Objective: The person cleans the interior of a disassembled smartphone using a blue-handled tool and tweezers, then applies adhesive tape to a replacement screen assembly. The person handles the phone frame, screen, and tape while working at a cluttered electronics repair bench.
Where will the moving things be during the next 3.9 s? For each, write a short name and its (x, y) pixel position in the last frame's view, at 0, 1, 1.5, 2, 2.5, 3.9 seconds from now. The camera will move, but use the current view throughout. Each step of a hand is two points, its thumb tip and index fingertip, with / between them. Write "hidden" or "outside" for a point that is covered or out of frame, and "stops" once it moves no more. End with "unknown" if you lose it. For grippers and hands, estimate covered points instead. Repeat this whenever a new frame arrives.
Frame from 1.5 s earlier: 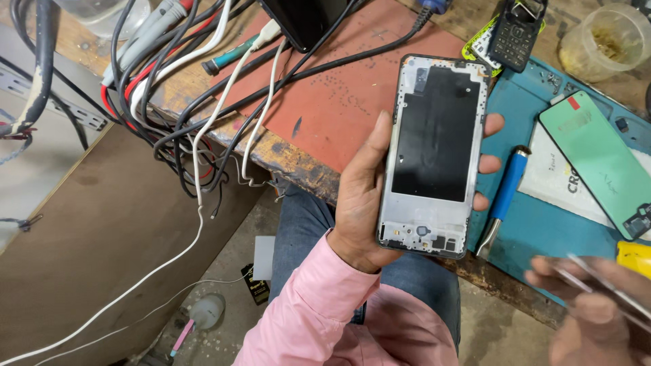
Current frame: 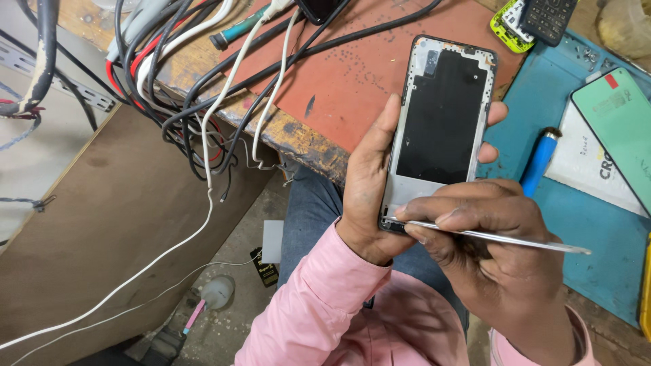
curved metal tweezers: (490, 237) (488, 235) (493, 221) (485, 226) (487, 222) (577, 237)
right hand: (415, 229)/(452, 212) (417, 232)/(447, 210) (419, 218)/(447, 201) (425, 239)/(447, 214) (426, 227)/(458, 207) (513, 234)/(557, 218)

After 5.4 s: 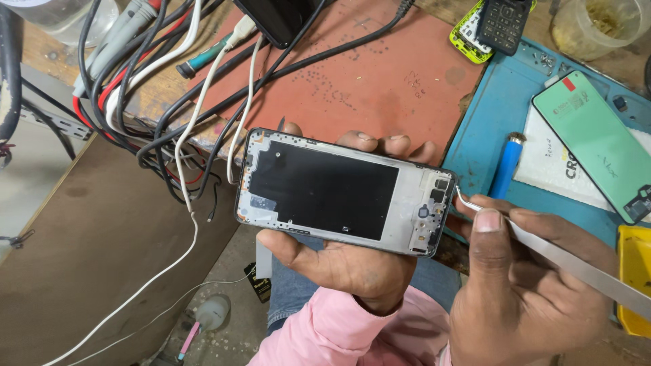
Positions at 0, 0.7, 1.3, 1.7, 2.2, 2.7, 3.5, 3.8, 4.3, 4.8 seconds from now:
silver and black smartphone frame: (344, 193) (341, 192) (339, 187) (342, 191) (362, 166) (384, 133) (389, 120) stops
curved metal tweezers: (570, 263) (567, 259) (555, 259) (502, 255) (619, 292) (553, 213) (561, 213) stops
yellow tape dispenser: (636, 274) (636, 274) (636, 274) (636, 274) (636, 274) (636, 274) (636, 274) outside outside outside
left hand: (258, 239)/(299, 141) (255, 229)/(299, 142) (249, 226)/(290, 136) (255, 220)/(308, 131) (271, 171)/(370, 119) (322, 76)/(397, 81) (394, 74)/(324, 30) (439, 121)/(408, 77) (588, 347)/(591, 249) outside
right hand: (487, 218)/(525, 218) (483, 212)/(517, 214) (483, 214)/(512, 218) (425, 202)/(451, 200) (554, 236)/(569, 226) (542, 230)/(564, 212) (644, 315)/outside (633, 307)/outside (637, 305)/outside outside

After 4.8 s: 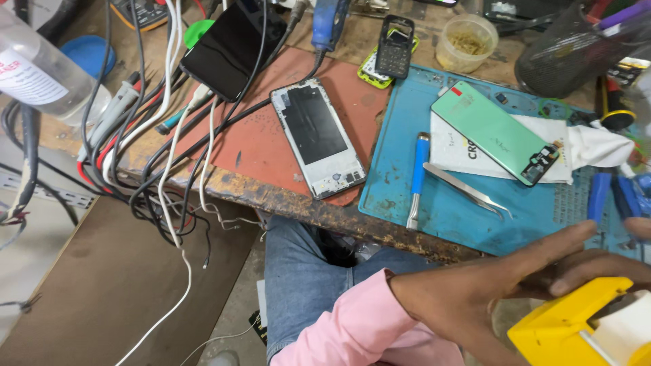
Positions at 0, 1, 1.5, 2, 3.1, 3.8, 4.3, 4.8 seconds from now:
yellow tape dispenser: (590, 327) (606, 216) (622, 201) (609, 213) (597, 224) (609, 230) (596, 231) (594, 235)
strip of translucent white tape: hidden hidden hidden hidden (619, 306) (611, 312) (605, 315) (604, 316)
left hand: outside/(562, 237) (629, 301)/(561, 192) (577, 301)/(601, 210) (584, 296)/(602, 206) (585, 299)/(597, 198) (622, 301)/(595, 201) (582, 291)/(591, 196) (586, 292)/(589, 192)
right hand: (594, 321)/(595, 235) outside/(617, 281) (644, 296)/(608, 284) (627, 278)/(620, 290) (643, 312)/outside (625, 311)/(598, 313) (626, 322)/(607, 324) (622, 317)/(608, 324)

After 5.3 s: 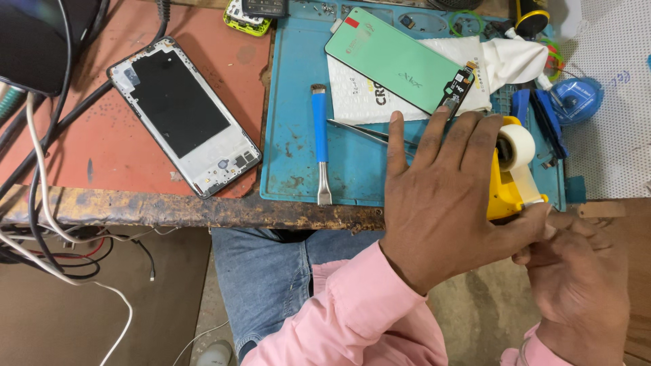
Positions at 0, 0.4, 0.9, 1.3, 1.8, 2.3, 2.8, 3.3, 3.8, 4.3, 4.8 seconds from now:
yellow tape dispenser: (508, 170) (507, 171) (494, 169) stops
green-backed replacement screen: (400, 64) (400, 64) (400, 64) (424, 64) outside (234, 146) (222, 187) (218, 242) (246, 240) (147, 100) (225, 60)
strip of translucent white tape: (548, 235) (558, 238) (569, 242) (578, 256) (479, 193) (262, 56) (255, 165) (266, 241) (297, 232) (173, 80) (306, 83)
left hand: (541, 211)/(494, 119) (551, 229)/(497, 107) (392, 102)/(441, 21) (393, 96)/(442, 29) outside (189, 90)/(260, 100) (199, 93)/(265, 138) (279, 202)/(279, 218) (304, 193)/(299, 210) (136, 59)/(182, 79) (274, 61)/(279, 67)
right hand: (554, 232)/(538, 236) (524, 242)/(515, 241) (618, 284)/(578, 274) (603, 272)/(581, 254) (589, 179)/(610, 135) (312, 138)/(254, 56) (310, 201)/(256, 165) (322, 251)/(276, 228) (341, 213)/(323, 215) (389, 140)/(422, 66) (359, 124)/(385, 78)

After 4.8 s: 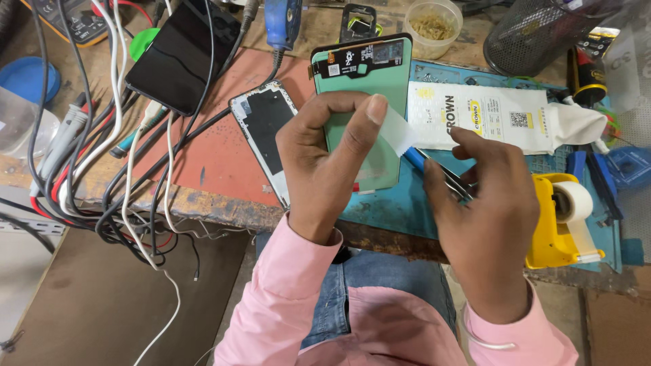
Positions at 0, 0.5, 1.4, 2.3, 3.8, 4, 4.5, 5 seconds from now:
green-backed replacement screen: (361, 114) (363, 111) (399, 139) (402, 146) (407, 146) stops
strip of translucent white tape: (396, 129) (418, 149) (437, 74) (425, 83) (432, 84) stops
left hand: (376, 111)/(372, 114) (395, 129)/(381, 131) (420, 148)/(374, 114) (399, 102)/(388, 81) (406, 103)/(396, 84) stops
right hand: (428, 166)/(457, 130) (431, 174)/(437, 154) (472, 71)/(513, 31) (456, 89)/(511, 36) (462, 97)/(509, 49) (462, 94)/(514, 46) (475, 101)/(519, 46) (474, 101)/(519, 43)

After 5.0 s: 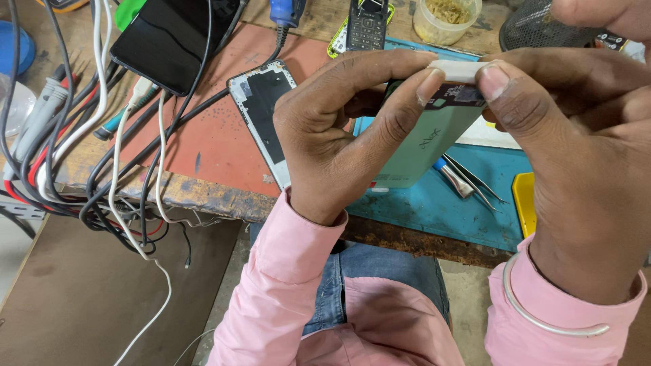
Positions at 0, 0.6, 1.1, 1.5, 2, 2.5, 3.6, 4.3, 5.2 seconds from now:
strip of translucent white tape: (458, 71) (460, 69) (442, 78) (461, 73) (462, 70) (465, 71) (463, 79) (468, 80) (468, 81)
left hand: (428, 90)/(419, 71) (429, 90)/(420, 71) (423, 87)/(416, 71) (430, 84)/(416, 72) (422, 82)/(413, 67) (427, 87)/(416, 70) (420, 97)/(416, 75) (420, 103)/(416, 78) (424, 98)/(420, 79)
right hand: (497, 90)/(551, 28) (497, 82)/(509, 72) (531, 84)/(514, 79) (463, 115)/(521, 54) (508, 97)/(521, 75) (498, 99)/(510, 77) (495, 122)/(492, 118) (509, 121)/(504, 110) (511, 122)/(523, 102)

